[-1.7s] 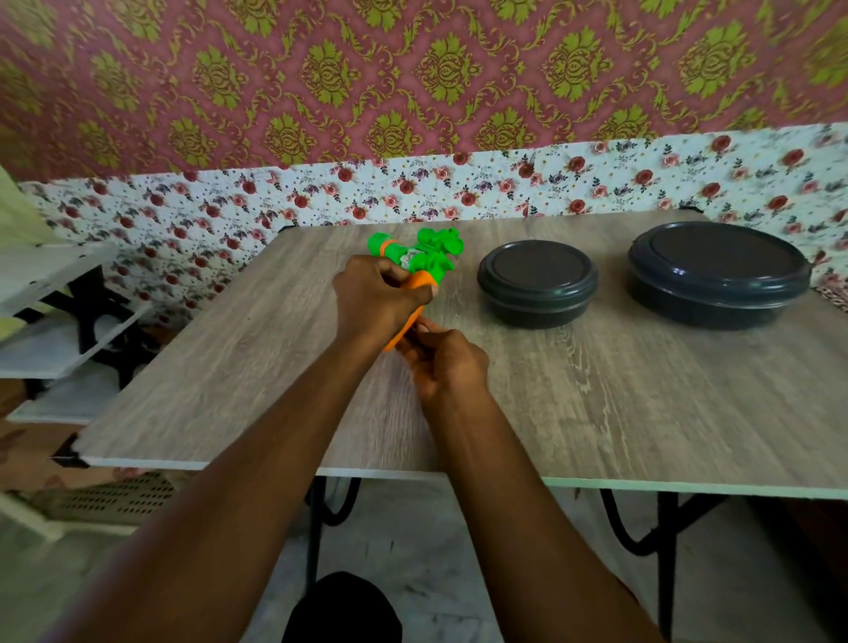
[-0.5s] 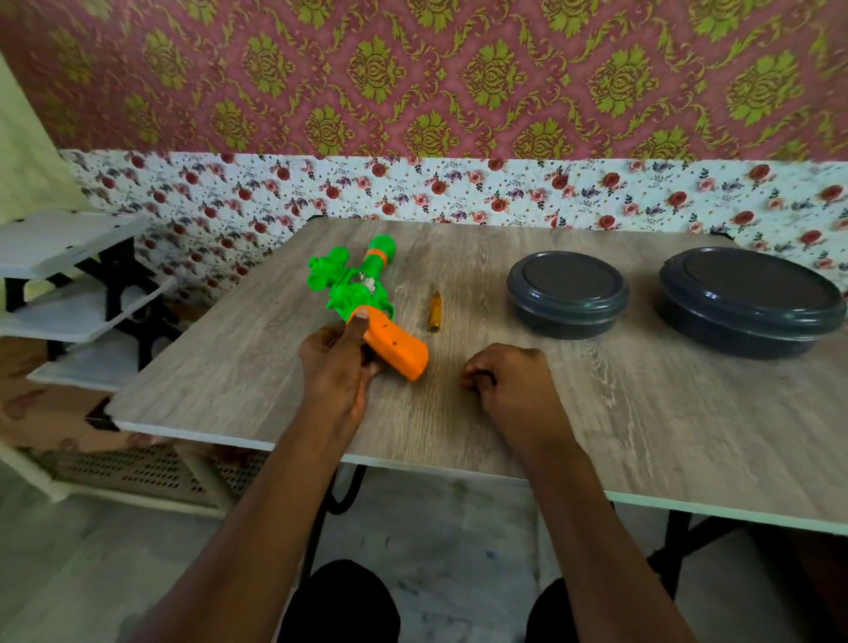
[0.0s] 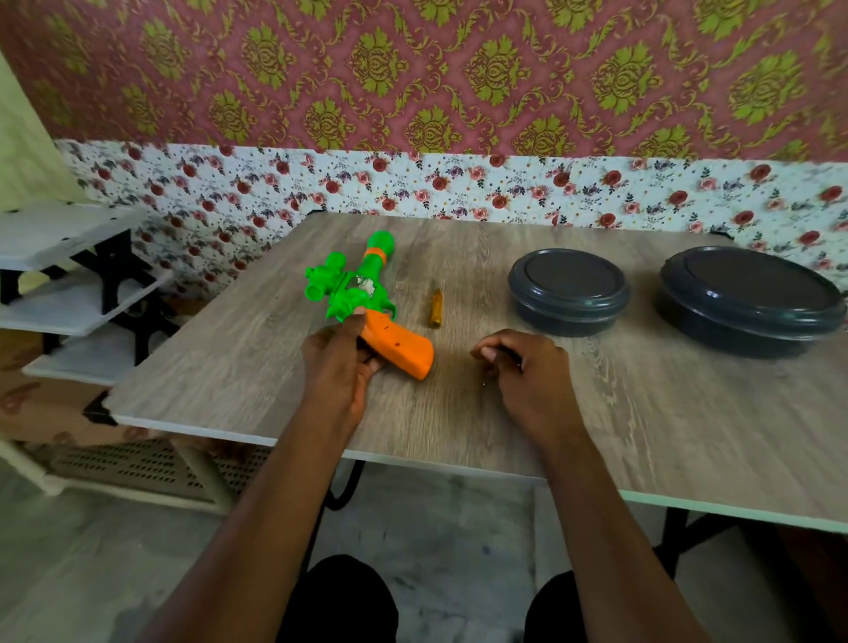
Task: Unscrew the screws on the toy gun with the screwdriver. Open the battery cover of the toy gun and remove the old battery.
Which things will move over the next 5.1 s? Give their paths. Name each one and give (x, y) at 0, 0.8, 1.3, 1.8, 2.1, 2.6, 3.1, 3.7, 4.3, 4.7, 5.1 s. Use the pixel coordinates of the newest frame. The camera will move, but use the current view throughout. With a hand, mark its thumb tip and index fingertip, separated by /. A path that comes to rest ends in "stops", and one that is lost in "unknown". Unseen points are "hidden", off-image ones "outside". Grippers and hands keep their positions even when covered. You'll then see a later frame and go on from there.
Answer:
yellow screwdriver: (436, 306) (436, 306) (436, 306) (436, 306) (436, 306) (436, 306) (428, 305) (448, 288) (432, 300) (428, 303) (407, 312)
orange battery cover: (403, 345) (447, 337) (481, 332) (504, 383) (500, 379) hidden hidden (524, 376) stops
left hand: (363, 315)/(370, 317) (368, 318)/(381, 334) (369, 315)/(380, 330) (369, 315)/(379, 327) (370, 315)/(378, 325) (362, 317)/(371, 321) (366, 321)/(367, 319) (378, 313)/(376, 307) (376, 315)/(380, 314) stops
right hand: (492, 349)/(474, 352) (403, 366)/(397, 336) (493, 338)/(483, 320) (517, 397)/(504, 357) (517, 392)/(502, 355) (451, 332)/(440, 323) (446, 311)/(439, 305) (474, 287)/(469, 269) (461, 298)/(446, 277) (455, 304)/(438, 285) (423, 315)/(407, 297)

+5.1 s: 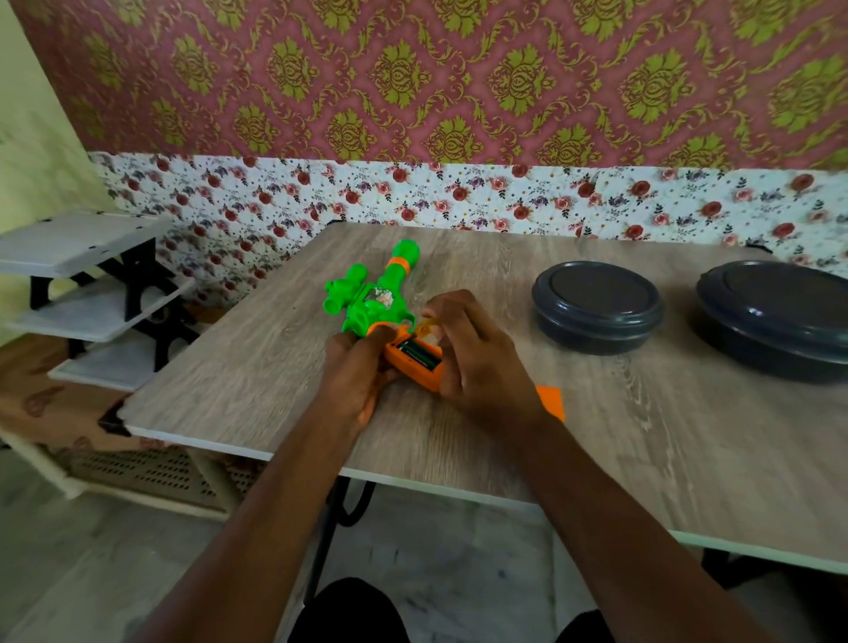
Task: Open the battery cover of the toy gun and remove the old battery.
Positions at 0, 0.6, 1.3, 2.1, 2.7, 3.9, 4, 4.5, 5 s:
yellow screwdriver: (428, 327) (418, 296) (413, 277) (402, 257) (437, 250) (451, 290) (452, 283) (456, 287) (456, 296)
blue AA battery: (421, 351) (417, 350) (415, 351) (419, 352) (436, 351) (442, 321) (441, 330) stops
right hand: (444, 331)/(428, 311) (424, 303)/(410, 268) (417, 289)/(399, 251) (402, 264)/(389, 236) (433, 257)/(428, 217) (437, 319)/(453, 303) (446, 300)/(454, 300) (434, 296)/(446, 279) (430, 307)/(450, 262)

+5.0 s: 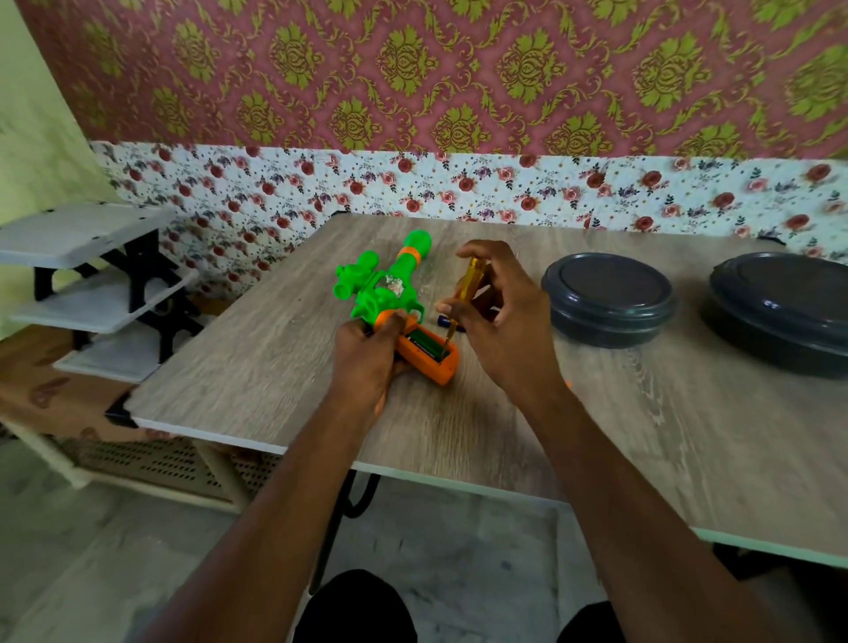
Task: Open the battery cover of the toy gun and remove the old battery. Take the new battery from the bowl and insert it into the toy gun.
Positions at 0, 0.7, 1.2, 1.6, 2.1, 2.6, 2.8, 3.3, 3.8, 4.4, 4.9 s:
green and orange toy gun: (388, 294) (386, 297) (389, 295) (389, 293) (387, 294) (370, 280) (367, 275) (361, 275) (348, 290) (341, 294) (354, 268)
yellow screwdriver: (466, 288) (515, 310) (484, 251) (443, 320) (454, 313) (465, 276) (446, 276) (428, 281) (412, 288) (396, 296) (404, 291)
blue AA battery: (425, 346) (425, 345) (428, 346) (423, 339) (445, 331) stops
left hand: (402, 315)/(408, 320) (398, 317)/(403, 322) (400, 317)/(408, 325) (400, 317)/(409, 328) (400, 312)/(405, 314) (389, 297)/(388, 330) (388, 298)/(389, 314) (383, 298)/(386, 322) (367, 303)/(369, 338) (355, 306)/(357, 335) (361, 287)/(367, 322)
right hand: (440, 299)/(461, 253) (483, 301)/(525, 290) (475, 267)/(473, 211) (429, 341)/(441, 322) (460, 324)/(457, 307) (470, 288)/(469, 288) (463, 294)/(451, 277) (447, 291)/(430, 282) (416, 300)/(409, 302) (412, 294)/(394, 272) (445, 270)/(417, 277)

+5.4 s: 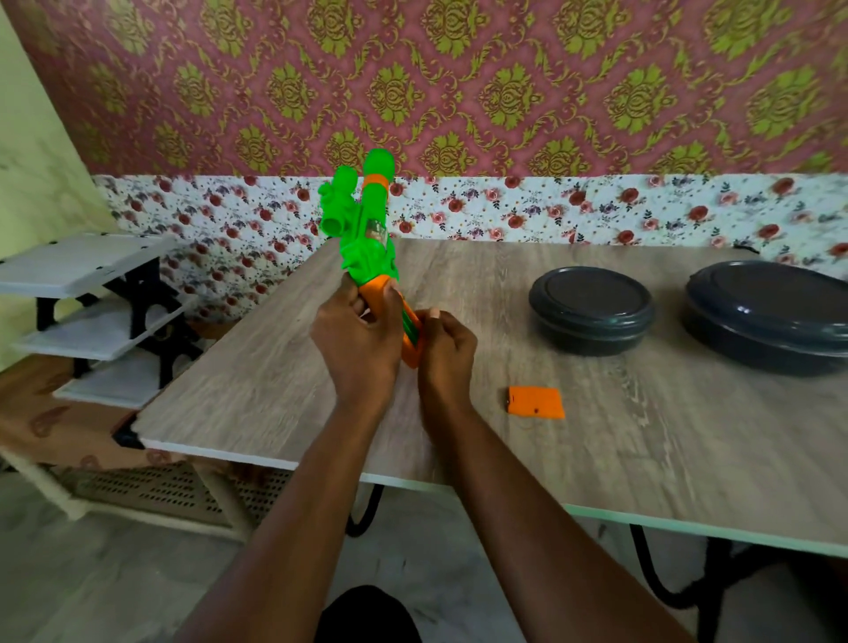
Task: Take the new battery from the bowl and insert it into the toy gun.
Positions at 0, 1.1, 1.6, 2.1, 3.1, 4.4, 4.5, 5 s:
green and orange toy gun: (370, 253) (378, 249) (366, 245) (357, 252) (415, 248) (418, 243) (415, 244) (399, 228)
left hand: (387, 282)/(384, 281) (393, 279)/(383, 292) (372, 268)/(344, 258) (363, 251)/(345, 231) (427, 271)/(404, 211) (431, 261)/(409, 206) (428, 261)/(406, 208) (412, 242)/(384, 189)
right hand: (433, 310)/(404, 325) (403, 327)/(388, 320) (412, 313)/(387, 341) (399, 312)/(379, 349) (392, 336)/(377, 326) (394, 343)/(384, 330) (399, 338)/(392, 319) (395, 343)/(389, 331)

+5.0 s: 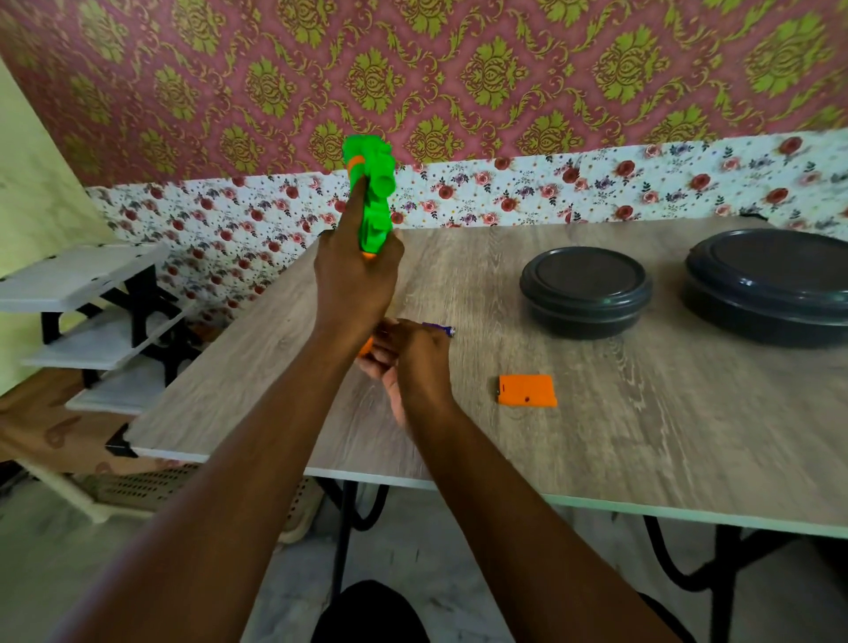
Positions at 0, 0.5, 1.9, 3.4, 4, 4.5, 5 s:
green and orange toy gun: (375, 219) (348, 216) (361, 231) (373, 232) (372, 230) (422, 259) (414, 243)
left hand: (388, 233)/(356, 179) (368, 232)/(329, 183) (378, 247)/(344, 197) (391, 241)/(361, 197) (390, 237)/(360, 190) (424, 288)/(408, 221) (424, 263)/(401, 201)
right hand: (380, 337)/(372, 326) (377, 338)/(360, 339) (372, 327)/(358, 324) (363, 330)/(364, 334) (363, 334)/(359, 333) (389, 319)/(367, 313) (375, 329)/(355, 322)

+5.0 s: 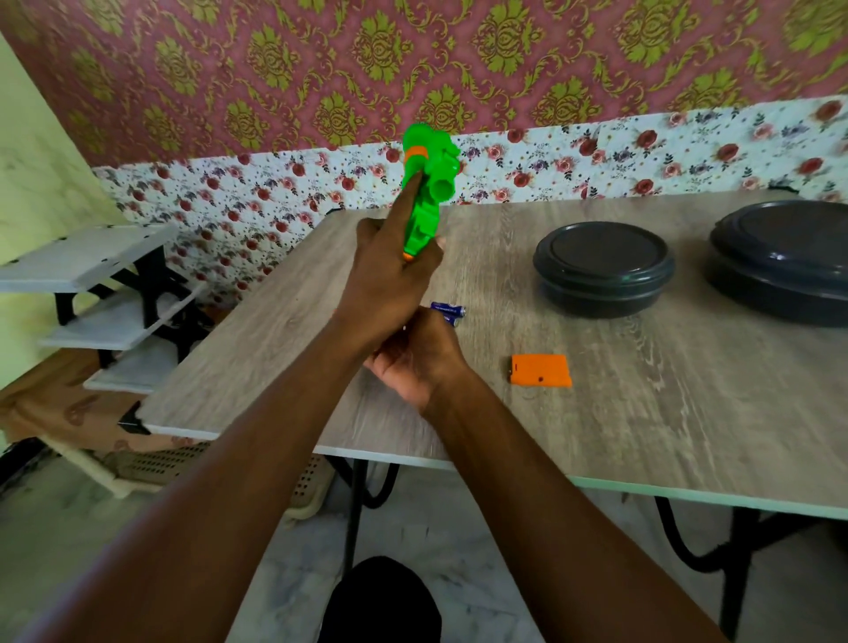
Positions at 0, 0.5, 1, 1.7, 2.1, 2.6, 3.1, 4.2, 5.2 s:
green and orange toy gun: (424, 216) (426, 226) (402, 209) (317, 276) (330, 301) (322, 311) stops
blue AA battery: hidden hidden hidden (407, 337) (419, 330) (418, 329) (437, 326) (437, 326) hidden
small round container with dark lid: (604, 266) (604, 266) (604, 266) (604, 266) (604, 266) (604, 266) (604, 266) (548, 230) (544, 242)
left hand: (434, 238)/(410, 172) (437, 249)/(420, 180) (414, 230)/(391, 169) (298, 272)/(298, 272) (311, 299)/(327, 301) (310, 307)/(312, 352) (445, 275)/(452, 276) (548, 232)/(513, 199) (545, 245)/(515, 196)
right hand: (384, 307)/(364, 300) (393, 306)/(374, 297) (371, 322)/(366, 310) (422, 344)/(423, 335) (452, 325)/(446, 322) (450, 328)/(444, 317) (549, 280)/(560, 250) (594, 237)/(592, 208) (583, 264)/(589, 221)

